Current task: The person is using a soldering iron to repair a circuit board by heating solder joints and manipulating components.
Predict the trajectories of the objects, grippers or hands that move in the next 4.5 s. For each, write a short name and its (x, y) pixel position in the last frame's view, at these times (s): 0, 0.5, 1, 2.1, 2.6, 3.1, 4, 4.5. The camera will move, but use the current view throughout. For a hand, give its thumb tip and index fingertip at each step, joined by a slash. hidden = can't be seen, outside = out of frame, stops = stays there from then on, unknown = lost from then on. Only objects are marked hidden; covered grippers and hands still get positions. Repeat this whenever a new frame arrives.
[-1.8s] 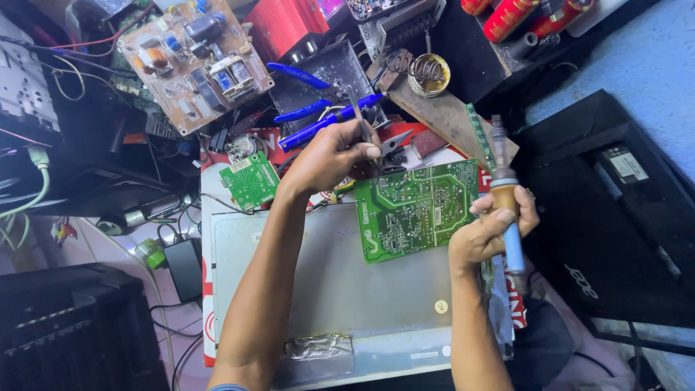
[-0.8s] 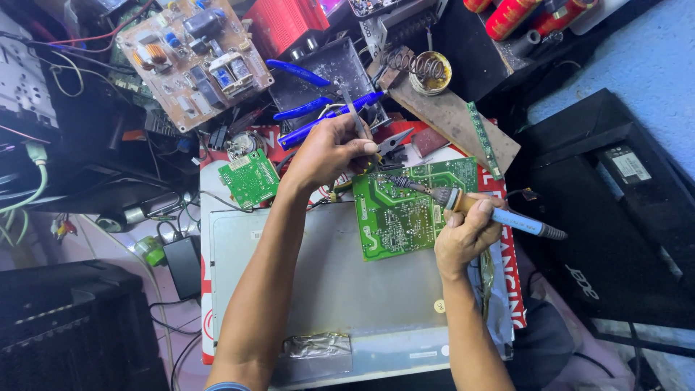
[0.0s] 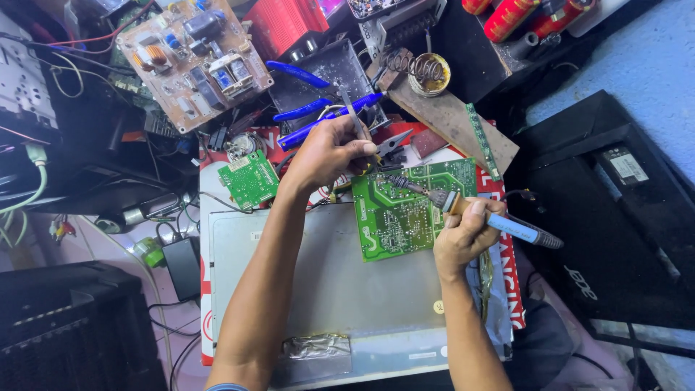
blue-handled soldering iron: (465, 207) (457, 217) (463, 214) (464, 214) (437, 230) (452, 226) (448, 226) (417, 247)
right hand: (482, 203)/(469, 204) (466, 211)/(465, 208) (475, 208)/(470, 209) (475, 209)/(469, 210) (436, 226)/(442, 226) (463, 221)/(464, 223) (462, 225)/(461, 224) (415, 242)/(419, 240)

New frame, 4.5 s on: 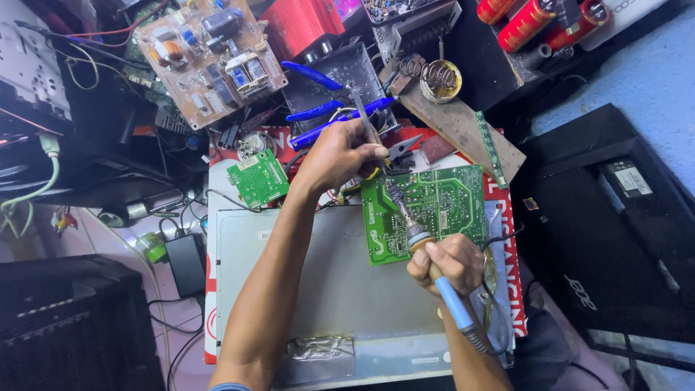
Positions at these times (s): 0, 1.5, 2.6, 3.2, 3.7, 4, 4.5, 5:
right hand: (424, 247)/(428, 245) (406, 259)/(420, 255) (411, 265)/(423, 259) (411, 264)/(423, 259) stops

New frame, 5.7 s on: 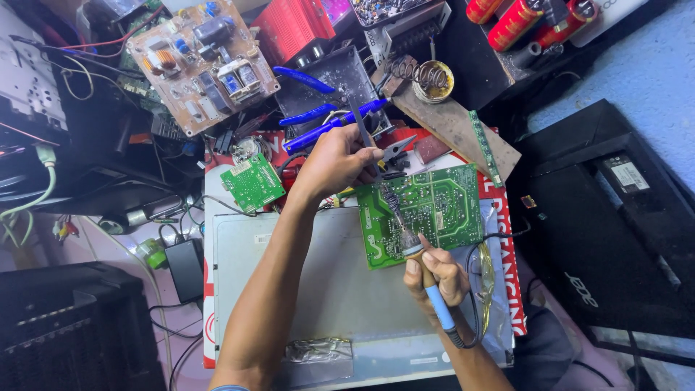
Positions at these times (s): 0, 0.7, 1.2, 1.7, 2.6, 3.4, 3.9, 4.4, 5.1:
blue-handled soldering iron: (419, 263) (418, 262) (416, 262) (418, 264) (480, 210) (519, 193) (528, 196) (540, 205) (536, 198)
large green and yellow circuit board: (419, 216) (419, 216) (419, 216) (419, 216) (419, 216) (423, 220) (429, 214) (435, 209) (431, 200)
metal tweezers: (365, 138) (365, 138) (362, 139) (362, 137) (362, 132) (375, 138) (382, 131) (399, 157) (401, 145)
left hand: (382, 154)/(378, 158) (381, 154)/(376, 158) (378, 159)/(373, 162) (378, 157)/(374, 159) (381, 150)/(376, 152) (395, 148)/(387, 152) (373, 156)/(371, 164) (390, 181)/(383, 180) (389, 172)/(387, 163)
right hand: (416, 261)/(425, 261) (411, 261)/(422, 260) (409, 262)/(420, 260) (413, 267)/(424, 262) (460, 211)/(464, 206) (490, 185)/(509, 193) (508, 186)/(520, 195) (511, 189)/(530, 200) (497, 186)/(524, 192)

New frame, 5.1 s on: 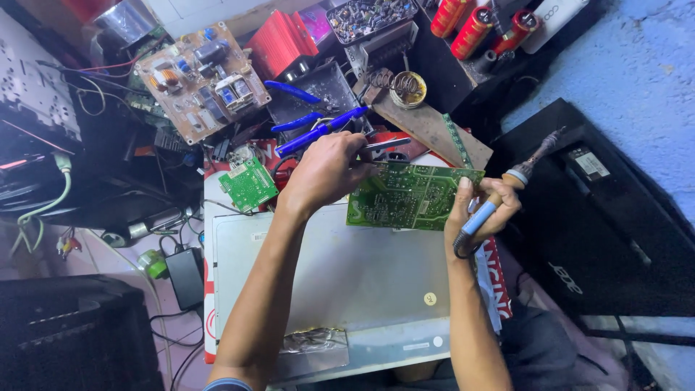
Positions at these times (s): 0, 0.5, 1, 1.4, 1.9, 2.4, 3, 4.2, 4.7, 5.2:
blue-handled soldering iron: (506, 187) (513, 193) (516, 200) (508, 193) (498, 181) (497, 182) (508, 187) (522, 202) (528, 203) (533, 208)
large green and yellow circuit board: (413, 197) (414, 193) (425, 217) (417, 199) (414, 187) (406, 187) (419, 179) (449, 204) (443, 202) (441, 203)
metal tweezers: (380, 146) (381, 147) (389, 198) (384, 165) (368, 124) (348, 116) (372, 131) (441, 239) (431, 213) (428, 218)
left hand: (372, 170)/(369, 163) (370, 167)/(363, 161) (369, 212)/(367, 203) (367, 191)/(362, 178) (382, 162)/(370, 160) (379, 152)/(365, 156) (393, 165)/(381, 162) (416, 249)/(409, 233) (422, 268)/(418, 207) (415, 277)/(415, 210)
right hand: (471, 179)/(495, 183) (473, 184)/(502, 190) (512, 223)/(515, 205) (475, 187)/(503, 192) (457, 179)/(491, 178) (454, 190)/(492, 182) (445, 182)/(501, 183) (468, 204)/(527, 211) (472, 203)/(539, 217) (484, 202)/(539, 217)

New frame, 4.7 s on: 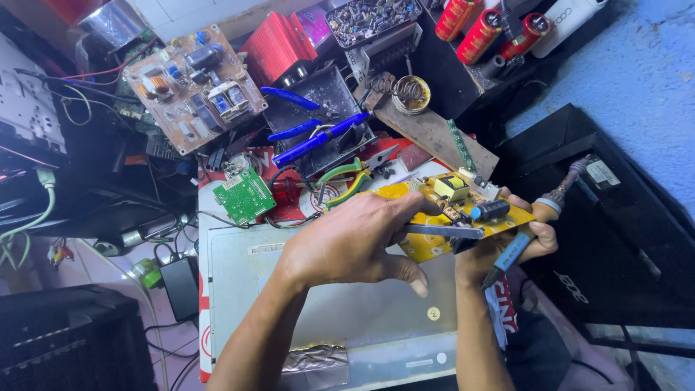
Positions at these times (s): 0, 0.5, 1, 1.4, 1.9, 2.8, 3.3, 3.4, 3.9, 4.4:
blue-handled soldering iron: (540, 215) (545, 222) (527, 211) (526, 210) (527, 211) (516, 206) (517, 204) (521, 203) (510, 201) (483, 202)
large green and yellow circuit board: (451, 213) (448, 214) (450, 224) (450, 218) (448, 209) (417, 199) (414, 196) (412, 192) (406, 194) (394, 217)
metal tweezers: (441, 230) (436, 234) (447, 252) (428, 228) (429, 213) (369, 132) (362, 127) (354, 129) (361, 128) (375, 154)
left hand: (431, 290)/(427, 223) (423, 297)/(422, 224) (436, 302)/(439, 232) (427, 285)/(437, 215) (408, 225)/(426, 203) (397, 178)/(385, 182) (384, 165)/(373, 177) (381, 159)/(372, 172) (381, 162)/(372, 174) (386, 179)/(369, 196)
right hand: (480, 214)/(550, 230) (493, 213)/(552, 232) (479, 219)/(527, 220) (476, 199)/(527, 223) (471, 201)/(528, 219) (465, 206)/(514, 216) (478, 207)/(517, 211) (482, 209)/(517, 210) (458, 205)/(500, 206) (448, 205)/(477, 211)

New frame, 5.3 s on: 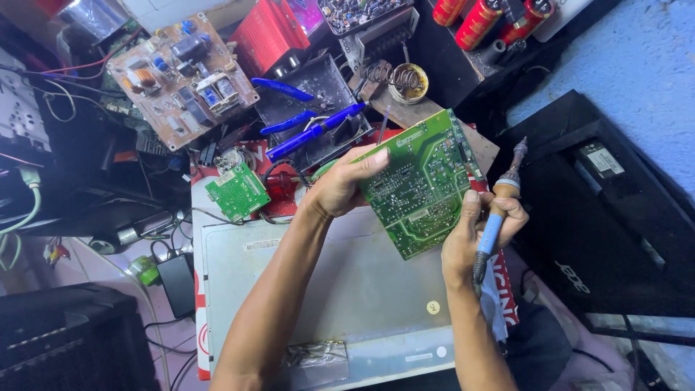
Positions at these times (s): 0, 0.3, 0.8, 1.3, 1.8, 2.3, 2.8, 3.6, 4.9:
blue-handled soldering iron: (503, 198) (484, 197) (459, 193) (459, 195) (454, 195) (456, 195) (467, 203) (438, 249) (427, 255)
large green and yellow circuit board: (418, 185) (397, 188) (391, 200) (389, 200) (386, 196) stops
metal tweezers: (383, 128) (374, 122) (377, 131) (371, 131) (364, 134) hidden hidden hidden hidden
left hand: (402, 148)/(415, 156) (375, 147)/(389, 154) (367, 146)/(365, 176) (327, 139)/(390, 152) (346, 144)/(378, 151) (334, 125)/(388, 139) (329, 121)/(394, 140) (329, 116)/(391, 136) (333, 116)/(395, 135)
right hand: (478, 190)/(500, 200) (452, 191)/(474, 201) (425, 198)/(444, 201) (427, 200)/(447, 202) (424, 199)/(444, 202) (425, 197)/(445, 201) (466, 212)/(477, 203) (433, 251)/(447, 250) (418, 259)/(434, 253)

